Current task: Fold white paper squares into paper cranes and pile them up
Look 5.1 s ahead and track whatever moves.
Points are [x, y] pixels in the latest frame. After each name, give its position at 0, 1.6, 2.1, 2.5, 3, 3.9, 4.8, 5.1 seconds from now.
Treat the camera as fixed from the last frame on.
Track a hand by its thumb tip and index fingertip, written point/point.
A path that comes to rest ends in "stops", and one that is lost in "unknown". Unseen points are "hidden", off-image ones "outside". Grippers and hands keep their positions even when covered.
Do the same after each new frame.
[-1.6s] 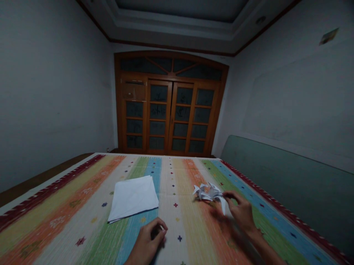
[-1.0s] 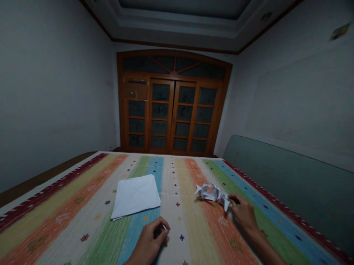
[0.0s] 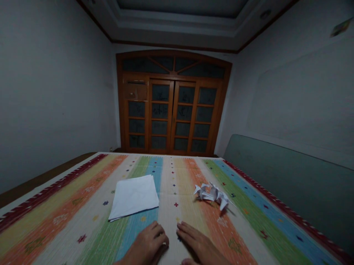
white paper square: [134, 195] [168, 228] [172, 235] [172, 238] [172, 232] [170, 219] stops
left hand: [164, 241]/[167, 247] outside/[181, 254] [165, 258]/[173, 223] [160, 247]/[166, 216] [148, 238]/[160, 226] [152, 223]/[157, 221] [150, 222]/[146, 227] [156, 236]/[168, 223]
right hand: outside/[176, 233] outside/[176, 234] [182, 259]/[176, 225] [182, 244]/[178, 217] [196, 228]/[183, 217] [192, 229]/[185, 229] [191, 226]/[193, 222] [187, 236]/[179, 222]

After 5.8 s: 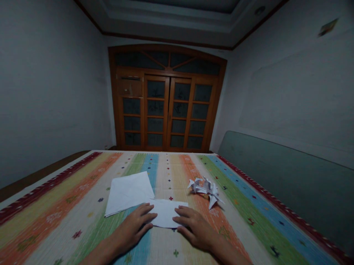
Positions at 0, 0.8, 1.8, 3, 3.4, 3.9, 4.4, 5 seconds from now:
white paper square: [165, 213] [165, 218] [169, 219] [172, 222] [168, 224] [166, 226] [165, 224] [163, 232]
left hand: [150, 225]/[157, 217] [153, 223]/[151, 229] [159, 242]/[166, 213] [155, 225]/[161, 223] [155, 232]/[167, 217] [158, 242]/[169, 217] [148, 236]/[159, 224] [146, 241]/[153, 224]
right hand: [179, 230]/[172, 222] [180, 235]/[173, 230] [182, 237]/[173, 225] [186, 215]/[183, 198] [177, 237]/[172, 210] outside/[164, 224] [180, 237]/[171, 229] [182, 240]/[175, 224]

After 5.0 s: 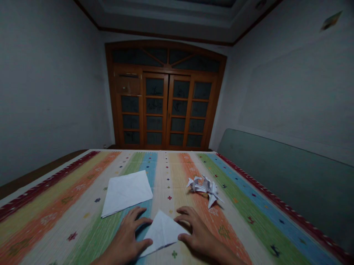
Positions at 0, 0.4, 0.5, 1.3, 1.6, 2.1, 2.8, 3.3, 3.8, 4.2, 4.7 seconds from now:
white paper square: [162, 232] [163, 229] [165, 223] [165, 222] [165, 228] [163, 229] [164, 232] [164, 232] [164, 232] [165, 234] [168, 239]
left hand: [145, 241]/[151, 224] [148, 234]/[147, 234] [148, 230]/[148, 231] [143, 220]/[148, 221] [143, 218]/[149, 218] [146, 224]/[151, 218] [150, 235]/[156, 214] [149, 235]/[156, 213] [149, 234]/[153, 220] [153, 232]/[161, 219] [159, 237]/[161, 233]
right hand: [181, 239]/[174, 224] [181, 235]/[174, 222] [180, 227]/[177, 222] [184, 221]/[178, 221] [185, 219]/[177, 219] [187, 227]/[175, 227] [181, 230]/[174, 224] [180, 226]/[173, 222] [182, 227]/[173, 229] [182, 226]/[174, 228] [186, 218]/[179, 207]

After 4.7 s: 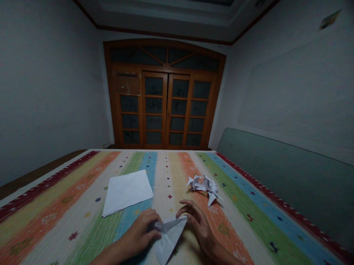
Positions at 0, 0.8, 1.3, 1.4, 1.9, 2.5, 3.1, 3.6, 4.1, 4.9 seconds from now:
white paper square: [169, 237] [170, 242] [168, 229] [168, 226] [167, 231] [166, 233] [167, 233] [168, 233] [167, 231] [165, 229]
left hand: [159, 235]/[161, 231] [165, 248]/[161, 238] [159, 239]/[162, 223] [158, 237]/[162, 217] [154, 230]/[159, 210] [153, 229]/[159, 230] [162, 258]/[178, 237] [164, 255]/[171, 218] [162, 244]/[168, 213] [160, 246]/[164, 226]
right hand: [186, 216]/[179, 206] [173, 251]/[175, 239] [176, 229]/[178, 218] [176, 227]/[178, 211] [179, 230]/[175, 217] [179, 229]/[175, 227] [178, 236]/[167, 221] [176, 234]/[167, 214] [180, 224]/[171, 211] outside/[169, 241]

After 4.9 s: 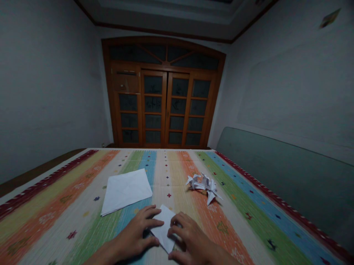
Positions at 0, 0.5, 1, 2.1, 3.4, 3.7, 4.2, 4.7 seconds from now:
white paper square: [164, 227] [165, 222] [162, 231] [166, 224] [167, 218] [166, 220] [165, 224] [164, 227]
left hand: [159, 245]/[163, 225] [161, 233]/[163, 232] [159, 229]/[161, 230] [154, 236]/[163, 233] [158, 236]/[164, 223] [158, 230]/[162, 223] [158, 229]/[165, 221] [154, 217]/[159, 212]
right hand: outside/[168, 240] [181, 248]/[169, 239] [174, 237]/[171, 238] [182, 224]/[173, 222] [176, 228]/[170, 220] [175, 227]/[171, 222] [177, 220]/[174, 224] [177, 218]/[173, 216]

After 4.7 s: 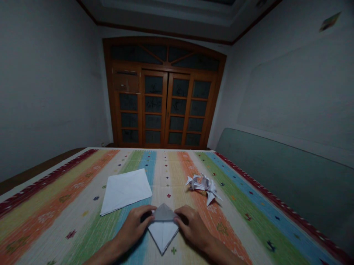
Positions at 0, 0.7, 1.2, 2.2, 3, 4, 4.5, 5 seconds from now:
left hand: [154, 217]/[159, 212] [152, 215]/[159, 207] [156, 218]/[163, 209] [159, 218]/[162, 211] [146, 227]/[153, 222] [152, 222]/[158, 216] [156, 218]/[162, 209] [154, 219]/[161, 205]
right hand: [176, 218]/[173, 216] [177, 220]/[171, 209] [179, 219]/[170, 209] [177, 219]/[171, 206] [183, 229]/[171, 211] [179, 231]/[167, 213] [175, 222]/[170, 208] [177, 220]/[169, 209]

